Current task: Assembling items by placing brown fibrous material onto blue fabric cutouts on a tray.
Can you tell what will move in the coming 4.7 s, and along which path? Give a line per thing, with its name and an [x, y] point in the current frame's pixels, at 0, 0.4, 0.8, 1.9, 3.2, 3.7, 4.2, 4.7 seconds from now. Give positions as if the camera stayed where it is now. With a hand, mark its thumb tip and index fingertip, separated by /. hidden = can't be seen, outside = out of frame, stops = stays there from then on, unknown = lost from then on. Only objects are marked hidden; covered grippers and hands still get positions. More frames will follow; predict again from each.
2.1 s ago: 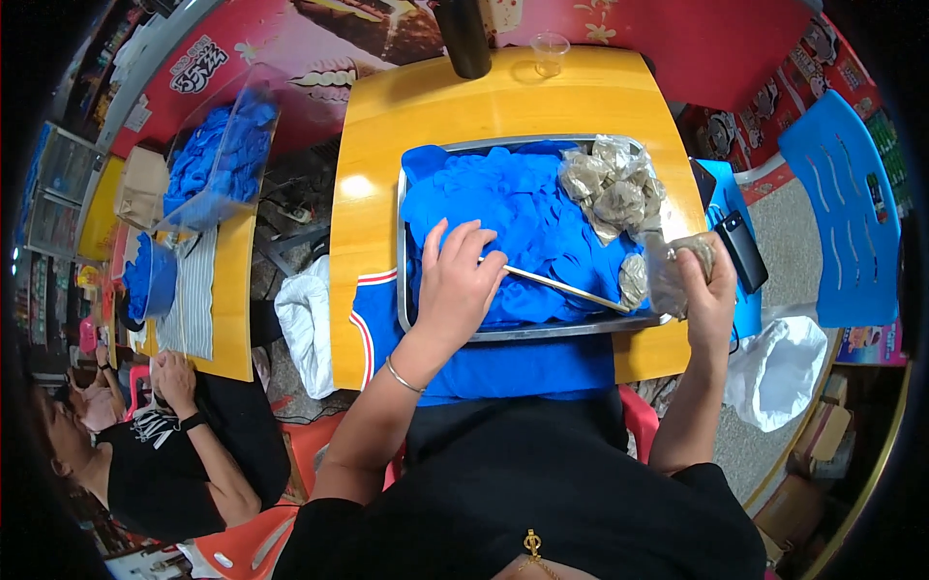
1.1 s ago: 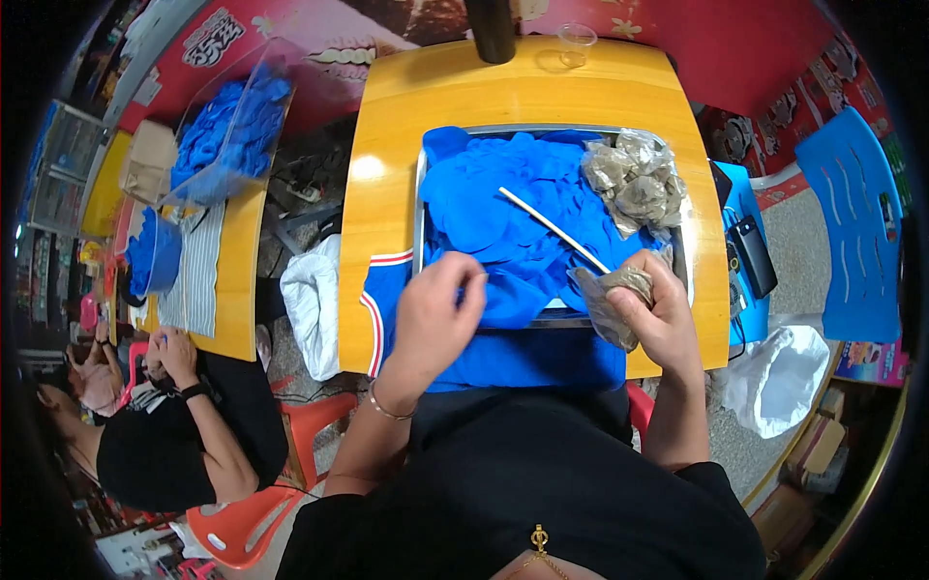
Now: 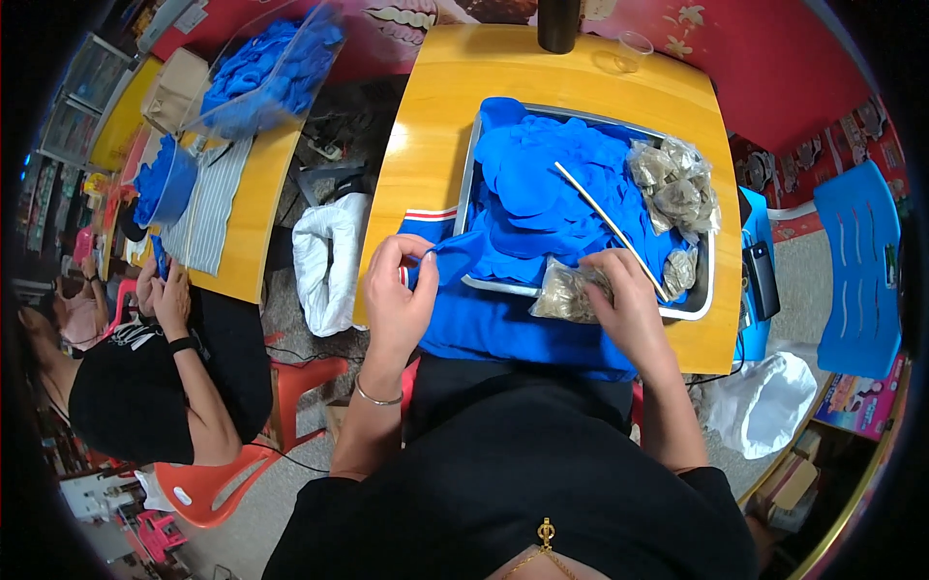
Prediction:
small plastic bag of brown fibrous material: [568, 291] [569, 292] [561, 325] [545, 301] [575, 316] [560, 283] [588, 267] [579, 266]
blue fabric cutout: [453, 258] [515, 382] [510, 380] [509, 365] [513, 298] [514, 308] [532, 290] [527, 299]
left hand: [432, 251]/[430, 249] [540, 344]/[540, 319] [547, 331]/[560, 313] [535, 303]/[538, 303] [505, 267]/[503, 264] [522, 282]/[521, 275] [551, 284]/[539, 274] [532, 281]/[521, 274]
right hand: [601, 283]/[600, 256] [600, 285]/[596, 279] [595, 319]/[578, 294] [561, 331]/[559, 280] [582, 340]/[574, 322] [552, 311]/[566, 289] [564, 290]/[575, 256] [564, 287]/[569, 252]

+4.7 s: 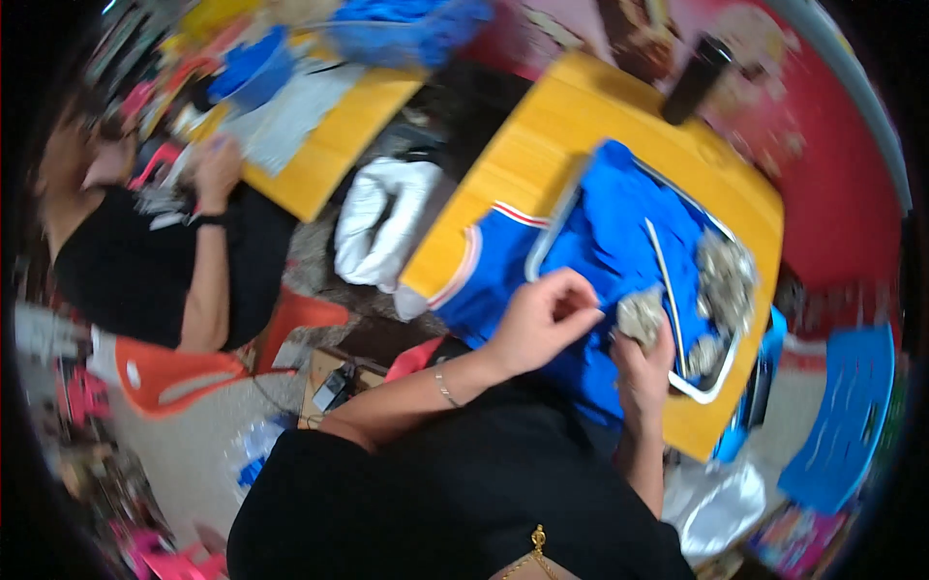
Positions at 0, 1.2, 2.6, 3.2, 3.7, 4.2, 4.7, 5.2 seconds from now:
small plastic bag of brown fibrous material: [639, 318] [641, 317] [640, 323] [596, 349] [607, 343] [611, 341] [603, 337] [612, 342]
blue fabric cutout: [592, 326] [605, 326] [603, 321] [616, 317] stops
left hand: [603, 313]/[597, 303] [608, 312]/[604, 298] [600, 315]/[598, 305] [594, 316]/[605, 310] [594, 324]/[606, 316] [593, 325]/[592, 319] [592, 334]/[594, 323] [598, 332]/[603, 325]
right hand: [620, 330]/[634, 303] [623, 324]/[630, 307] [626, 336]/[647, 309] [595, 362]/[598, 361] [603, 347]/[615, 326] [612, 337]/[614, 328] stops

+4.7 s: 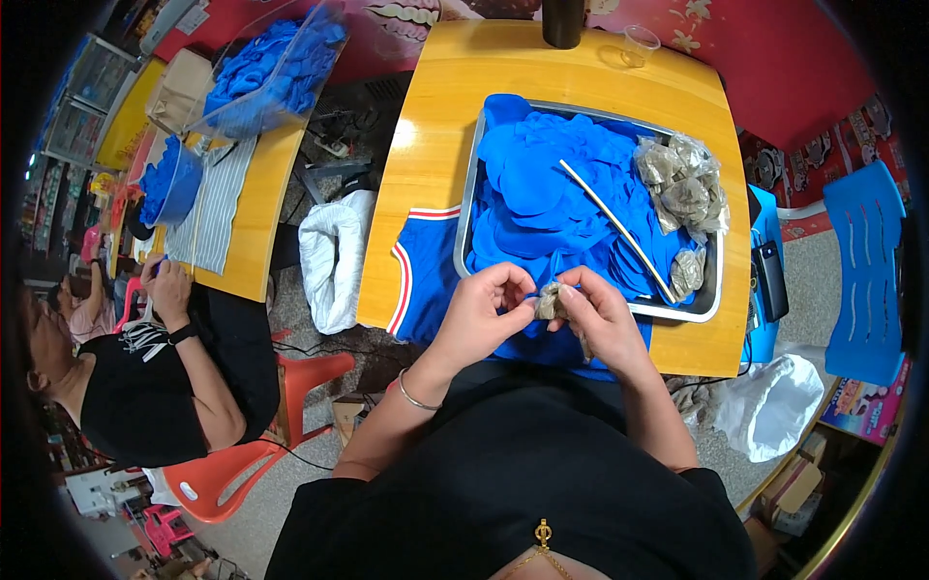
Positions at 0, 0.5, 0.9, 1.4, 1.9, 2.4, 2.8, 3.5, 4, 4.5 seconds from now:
small plastic bag of brown fibrous material: [553, 302] [564, 304] [561, 303] [558, 295] [571, 285] [568, 299] [561, 323] [569, 309] stops
blue fabric cutout: [544, 275] [550, 276] [545, 271] [542, 262] [542, 277] [542, 284] [535, 300] [537, 308] [543, 309] [537, 319]
right hand: [559, 294]/[557, 290] [562, 293]/[560, 285] [559, 300]/[558, 280] [561, 301]/[561, 281] [564, 291]/[576, 273] [567, 306]/[574, 284] [569, 324]/[563, 295] [568, 311]/[561, 286] [568, 309]/[567, 288] [573, 305]/[567, 290]

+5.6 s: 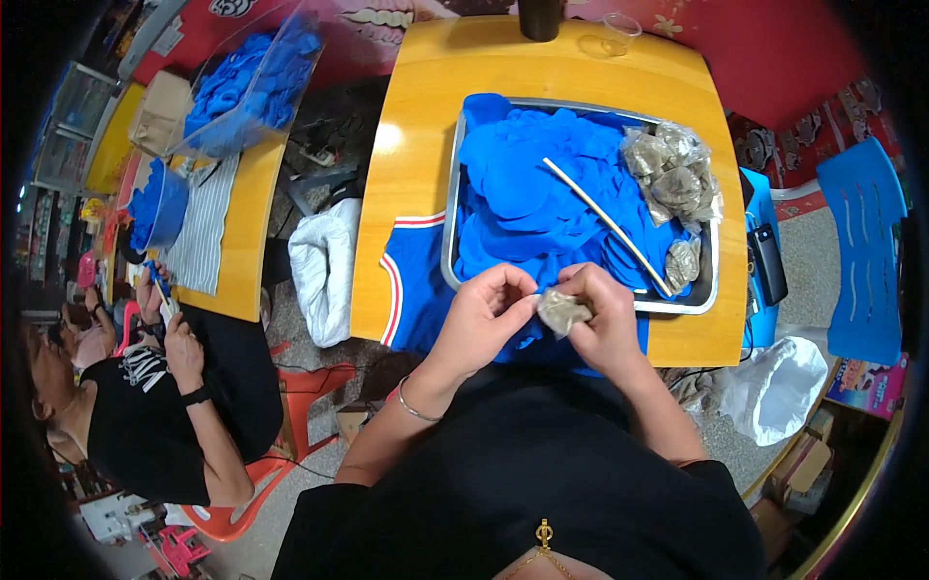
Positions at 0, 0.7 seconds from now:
blue fabric cutout: [537, 322] [532, 293]

